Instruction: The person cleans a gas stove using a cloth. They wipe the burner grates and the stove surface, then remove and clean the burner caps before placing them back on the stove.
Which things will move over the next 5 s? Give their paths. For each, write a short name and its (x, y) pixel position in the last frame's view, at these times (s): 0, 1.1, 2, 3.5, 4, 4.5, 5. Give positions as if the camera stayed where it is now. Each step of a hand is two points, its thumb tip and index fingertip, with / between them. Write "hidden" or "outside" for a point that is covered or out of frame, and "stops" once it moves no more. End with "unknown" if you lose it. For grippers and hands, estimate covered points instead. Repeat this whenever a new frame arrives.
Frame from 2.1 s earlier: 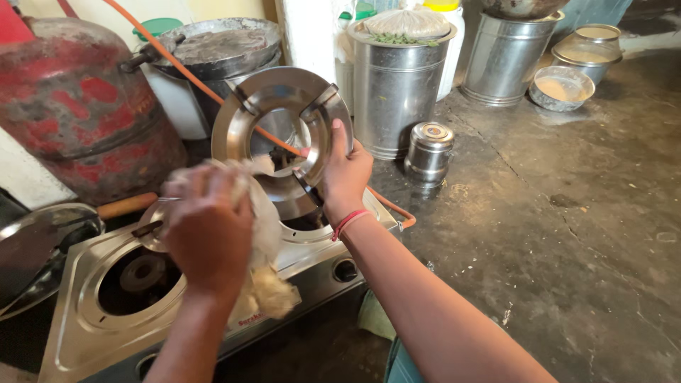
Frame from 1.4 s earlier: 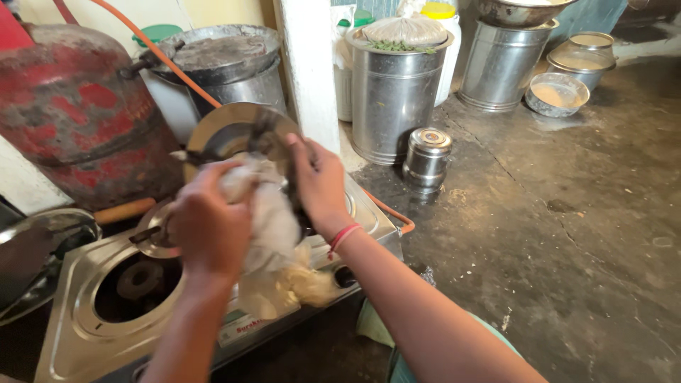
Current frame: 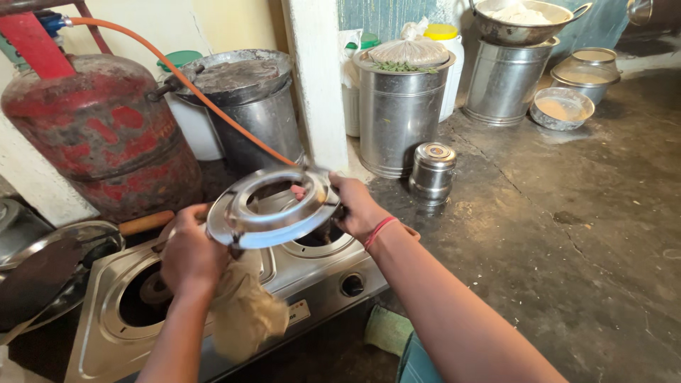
beige cleaning cloth: (245, 303) (299, 237) (250, 246) (236, 239) (268, 214) (272, 234) (255, 228)
round steel burner grate: (273, 205) (251, 218) (266, 229) (265, 212) (279, 228) (286, 224) (273, 225)
left hand: (221, 219)/(204, 211) (293, 220)/(286, 192) (240, 198)/(238, 182) (220, 182)/(210, 164) (250, 180)/(208, 169) (236, 191)/(211, 157) (238, 189)/(230, 167)
right hand: (330, 170)/(307, 178) (294, 172)/(284, 178) (262, 194)/(269, 209) (271, 182)/(278, 174) (281, 174)/(281, 179) (282, 183)/(293, 200) (272, 184)/(295, 164)

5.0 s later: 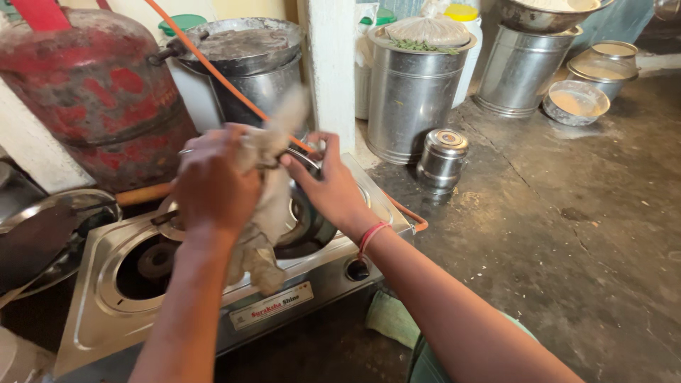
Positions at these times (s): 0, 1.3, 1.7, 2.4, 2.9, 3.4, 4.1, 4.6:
beige cleaning cloth: (266, 202) (287, 207) (279, 212) (255, 213) (252, 212) (283, 202) (256, 216) (248, 197)
round steel burner grate: (285, 200) (292, 207) (289, 205) (276, 202) (280, 191) (294, 207) (285, 192) (275, 178)
left hand: (250, 159)/(243, 135) (275, 166)/(252, 149) (255, 154)/(234, 147) (260, 158)/(245, 135) (223, 144)/(199, 148) (267, 153)/(251, 144) (224, 164)/(217, 152) (243, 138)/(227, 118)
right hand: (287, 157)/(311, 138) (305, 152)/(315, 184) (301, 149)/(314, 183) (293, 173)/(308, 188) (308, 143)/(302, 165) (302, 145)/(313, 173) (311, 146)/(317, 182) (287, 160)/(288, 147)

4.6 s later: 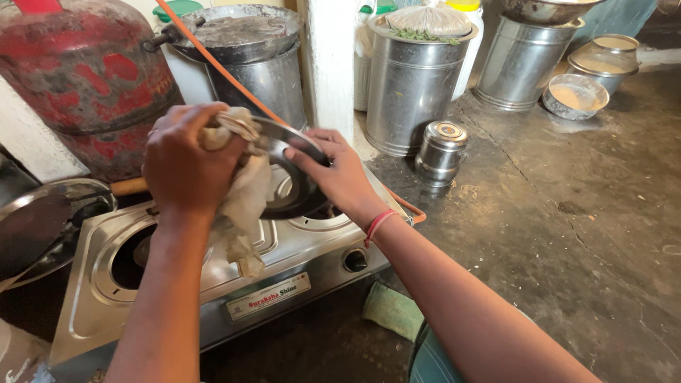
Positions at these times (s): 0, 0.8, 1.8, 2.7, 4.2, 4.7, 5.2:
beige cleaning cloth: (247, 189) (287, 197) (283, 191) (259, 196) (256, 195) (291, 198) (241, 215)
round steel burner grate: (275, 170) (299, 200) (296, 199) (285, 192) (293, 184) (301, 165) (290, 152)
left hand: (242, 129)/(226, 109) (268, 144)/(248, 133) (273, 147)/(249, 111) (221, 133)/(196, 124) (245, 147)/(227, 127) (268, 147)/(235, 132) (323, 212)/(325, 187)
right hand: (287, 152)/(288, 140) (298, 144)/(307, 169) (299, 143)/(305, 162) (294, 145)/(306, 175) (300, 147)/(301, 162) (335, 129)/(323, 153) (352, 125)/(347, 155)

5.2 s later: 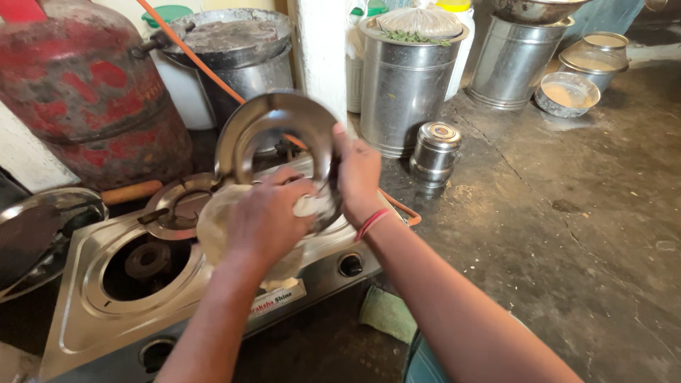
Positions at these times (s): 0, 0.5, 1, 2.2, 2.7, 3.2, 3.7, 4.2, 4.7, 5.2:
beige cleaning cloth: (229, 223) (272, 197) (263, 236) (335, 230) (310, 222) (300, 236) (337, 241) (308, 269) (304, 268) (322, 269)
round steel burner grate: (279, 157) (282, 181) (293, 164) (320, 136) (306, 161) (291, 178) (298, 192) (304, 196) (312, 200) (312, 197)
left hand: (313, 218)/(314, 192) (268, 160)/(246, 125) (254, 190)/(259, 180) (334, 169)/(324, 157) (281, 173)/(276, 175) (263, 213)/(276, 202) (306, 218)/(308, 216) (295, 220)/(276, 209) (295, 224)/(283, 229) (316, 227)/(304, 233)
right hand: (341, 128)/(337, 158) (308, 133)/(320, 168) (340, 121)/(342, 155) (334, 147)/(325, 141) (343, 150)/(349, 139) (337, 165)/(320, 174) (327, 201)/(321, 199) (345, 198)/(342, 192) (338, 204)/(344, 197) (356, 191)/(353, 189)

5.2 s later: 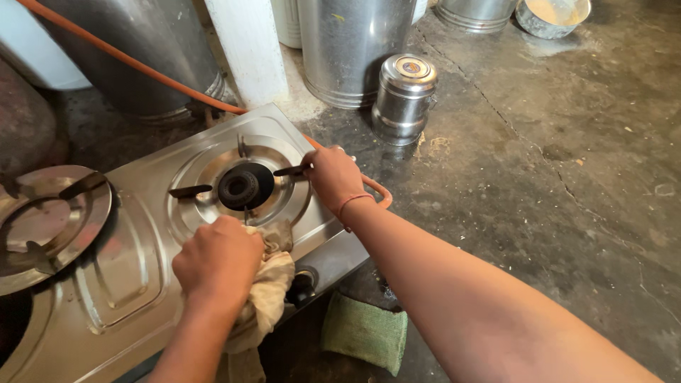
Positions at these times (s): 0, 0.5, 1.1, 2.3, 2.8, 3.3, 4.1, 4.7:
beige cleaning cloth: (264, 293) (221, 284) (237, 276) (250, 288) (203, 284) (219, 280) (255, 288) (221, 275)
left hand: (249, 233)/(234, 241) (198, 209)/(173, 205) (211, 217)/(213, 223) (226, 228)/(216, 228) (190, 199)/(180, 165) (197, 220)/(195, 221) (236, 233)/(230, 233) (196, 194)/(179, 195)
right hand: (308, 170)/(304, 168) (259, 177)/(272, 168) (287, 184)/(272, 174) (273, 166)/(271, 158) (243, 218)/(242, 212) (263, 208)/(257, 208) (289, 178)/(282, 178) (257, 190)/(264, 177)

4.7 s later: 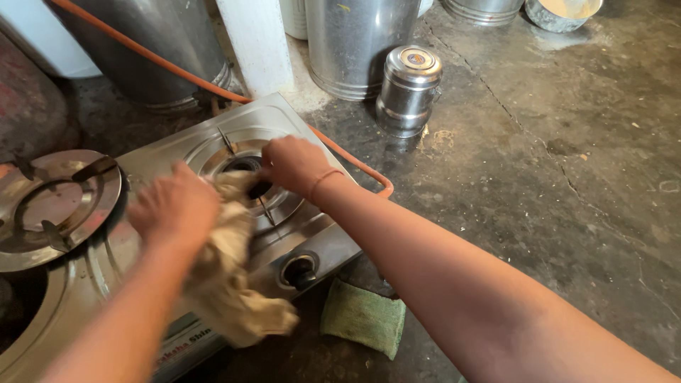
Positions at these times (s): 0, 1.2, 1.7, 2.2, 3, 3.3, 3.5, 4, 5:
beige cleaning cloth: (226, 261) (299, 268) (295, 262) (235, 270) (299, 270) (278, 280) (262, 285) (247, 277) (304, 253)
left hand: (203, 181)/(186, 182) (265, 205)/(261, 205) (259, 200)/(257, 201) (208, 206)/(206, 210) (272, 201)/(271, 204) (261, 214)/(253, 214) (255, 219)/(246, 218) (228, 215)/(225, 212) (297, 176)/(273, 190)
right hand: (262, 178)/(270, 166) (294, 177)/(300, 175) (296, 177)/(297, 172) (274, 200)/(282, 194) (307, 170)/(303, 170) (298, 148)/(299, 139) (294, 157)/(288, 154) (297, 161)/(295, 163) (289, 138)/(295, 141)

